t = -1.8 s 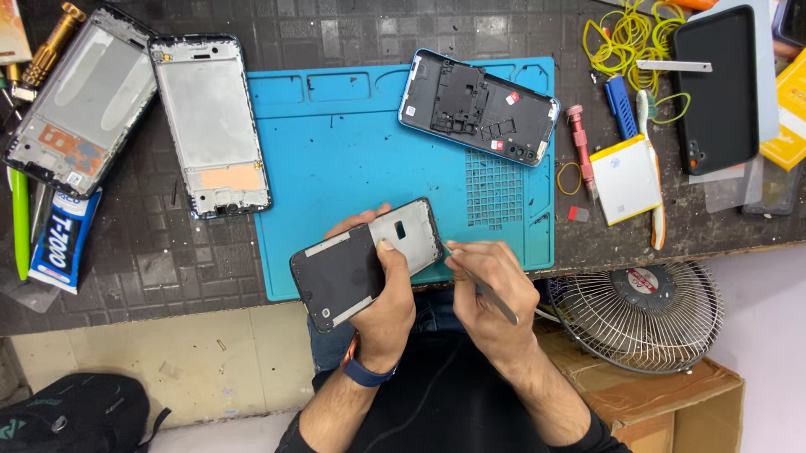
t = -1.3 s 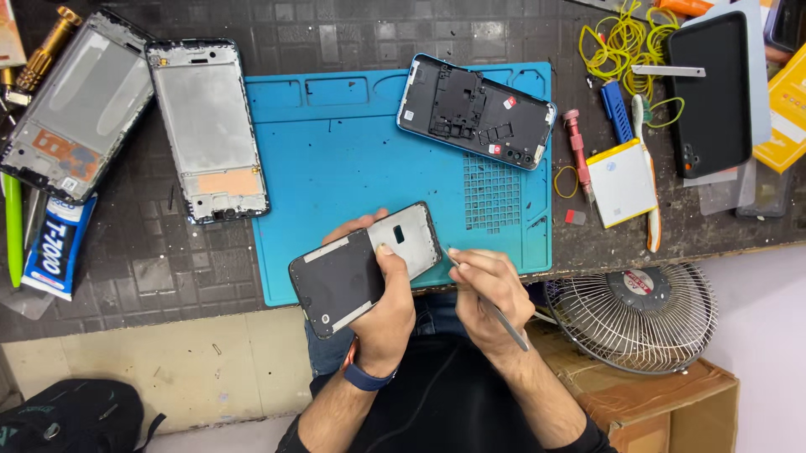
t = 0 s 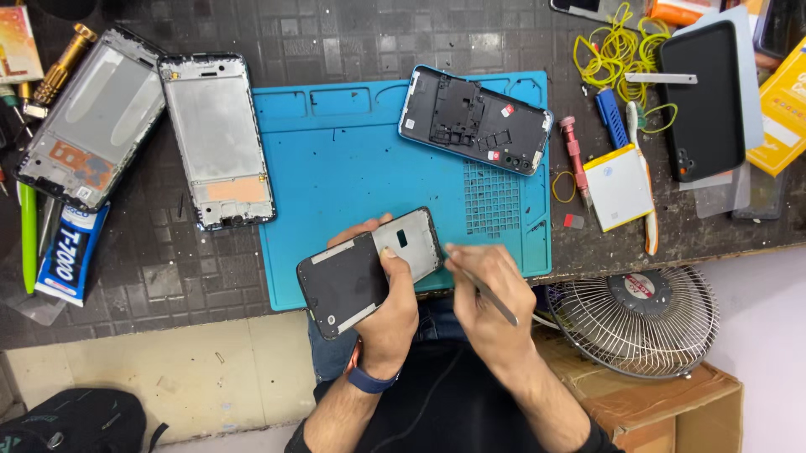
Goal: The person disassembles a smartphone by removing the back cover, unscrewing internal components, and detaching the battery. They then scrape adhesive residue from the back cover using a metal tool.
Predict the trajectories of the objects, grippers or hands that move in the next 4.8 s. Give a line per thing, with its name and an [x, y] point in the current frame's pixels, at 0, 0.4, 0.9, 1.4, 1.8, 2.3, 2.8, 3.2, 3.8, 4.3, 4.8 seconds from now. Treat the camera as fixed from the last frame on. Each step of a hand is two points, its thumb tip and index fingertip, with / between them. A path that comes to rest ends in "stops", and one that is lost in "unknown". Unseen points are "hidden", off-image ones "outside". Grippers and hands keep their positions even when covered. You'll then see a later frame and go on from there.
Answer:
black and silver phone frame: [369, 271] [369, 270] [372, 272] [372, 271] [372, 273] [371, 270] [369, 271] [370, 270] [370, 261] [361, 245] [381, 218]
metal tweezers: [482, 288] [481, 272] [482, 289] [481, 290] [479, 288] [470, 282] [467, 257] [466, 247] [487, 216] [504, 224] [516, 252]
left hand: [391, 252]/[373, 230] [391, 250]/[373, 228] [394, 251]/[375, 228] [393, 250]/[375, 228] [392, 253]/[372, 233] [392, 248]/[376, 226] [393, 250]/[375, 227] [392, 249]/[376, 227] [391, 244]/[375, 219] [378, 231]/[370, 207] [401, 211]/[393, 205]
right hand: [450, 256]/[456, 249] [447, 242]/[455, 238] [447, 250]/[457, 245] [444, 250]/[458, 248] [443, 250]/[457, 249] [440, 246]/[450, 241] [442, 235]/[447, 229] [438, 229]/[442, 221] [440, 211]/[444, 204] [464, 210]/[457, 201] [480, 242]/[490, 235]

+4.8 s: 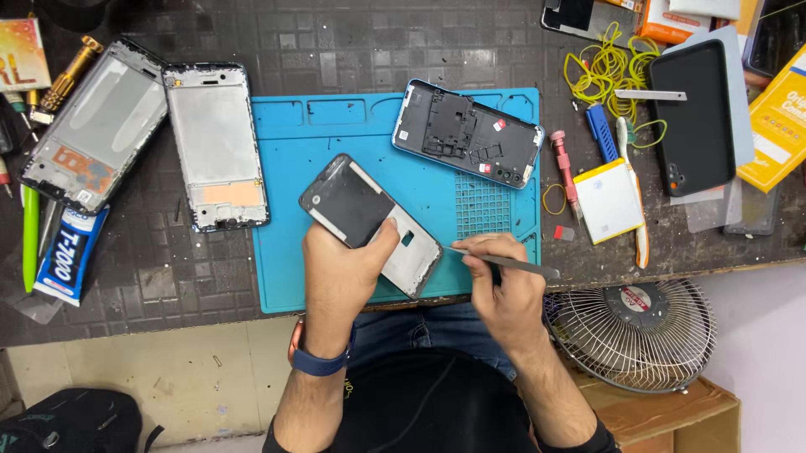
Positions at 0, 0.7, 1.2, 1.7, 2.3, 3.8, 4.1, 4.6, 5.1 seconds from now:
black and silver phone frame: [371, 226] [373, 216] [372, 215] [372, 215] [373, 217] [375, 214] [405, 288] [370, 234] [368, 228]
metal tweezers: [504, 262] [491, 282] [484, 287] [481, 279] [478, 288] [507, 277] [514, 225] [527, 253] [486, 308]
left hand: [391, 220]/[384, 214] [391, 210]/[362, 193] [390, 209]/[361, 195] [388, 208]/[360, 193] [391, 210]/[360, 193] [386, 213]/[370, 196] [304, 355]/[362, 285] [364, 224]/[351, 238] [367, 217]/[355, 217]
right hand: [469, 252]/[478, 244] [458, 259]/[464, 254] [455, 260]/[459, 254] [451, 256]/[454, 252] [450, 258]/[451, 251] [453, 279]/[462, 268] [471, 242]/[474, 231] [472, 248]/[481, 228] [452, 287]/[461, 280]

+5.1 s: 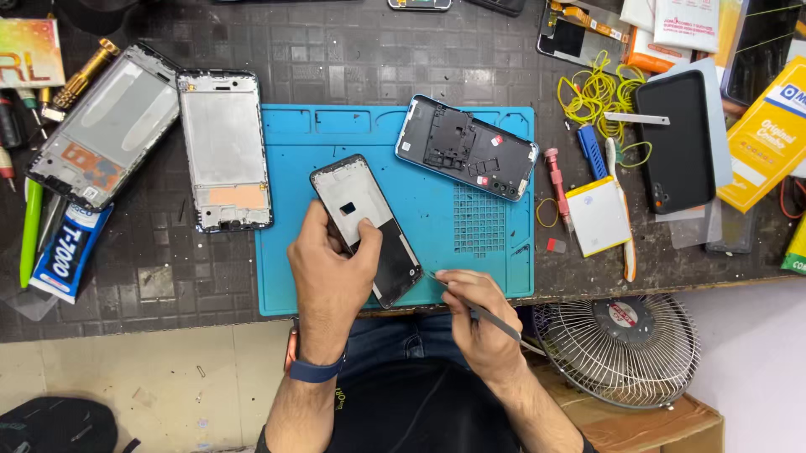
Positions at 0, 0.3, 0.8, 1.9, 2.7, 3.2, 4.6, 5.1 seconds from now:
metal tweezers: [479, 310] [474, 307] [474, 308] [458, 309] [459, 304] [449, 279] [432, 250] [438, 259]
right hand: [445, 290]/[455, 283] [442, 285]/[451, 280] [443, 285]/[454, 281] [433, 286]/[437, 279] [429, 281]/[429, 273] [425, 268]/[426, 258] [412, 243]/[408, 234] [407, 241]/[408, 231]

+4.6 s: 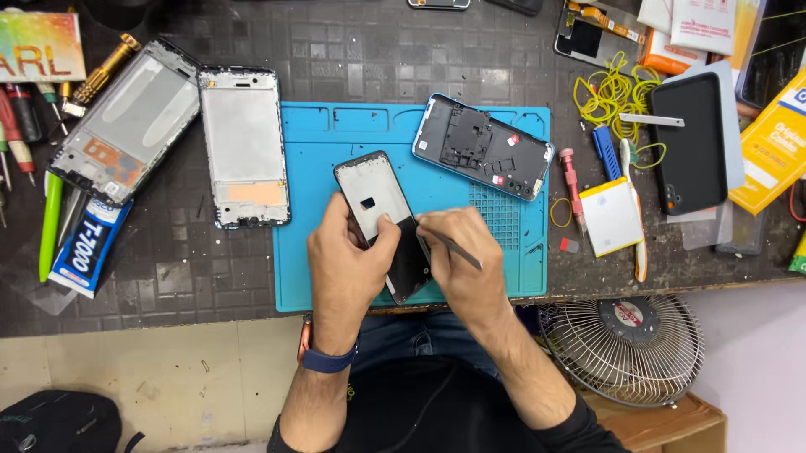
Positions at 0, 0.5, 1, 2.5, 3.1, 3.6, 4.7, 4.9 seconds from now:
black and silver phone frame: [384, 226] [387, 229] [392, 242] [400, 248] stops
metal tweezers: [450, 245] [456, 255] [484, 234] [463, 245] [470, 236] [469, 239] [458, 192] [451, 167]
left hand: [387, 216]/[374, 211] [389, 216]/[376, 208] [394, 228]/[384, 218] [403, 237]/[388, 232] stops
right hand: [429, 238]/[427, 229] [425, 237]/[427, 226] [446, 235]/[445, 229] [442, 239]/[439, 231] [437, 228]/[441, 219] [437, 224]/[435, 214] [427, 194]/[431, 189] [427, 176]/[431, 172]

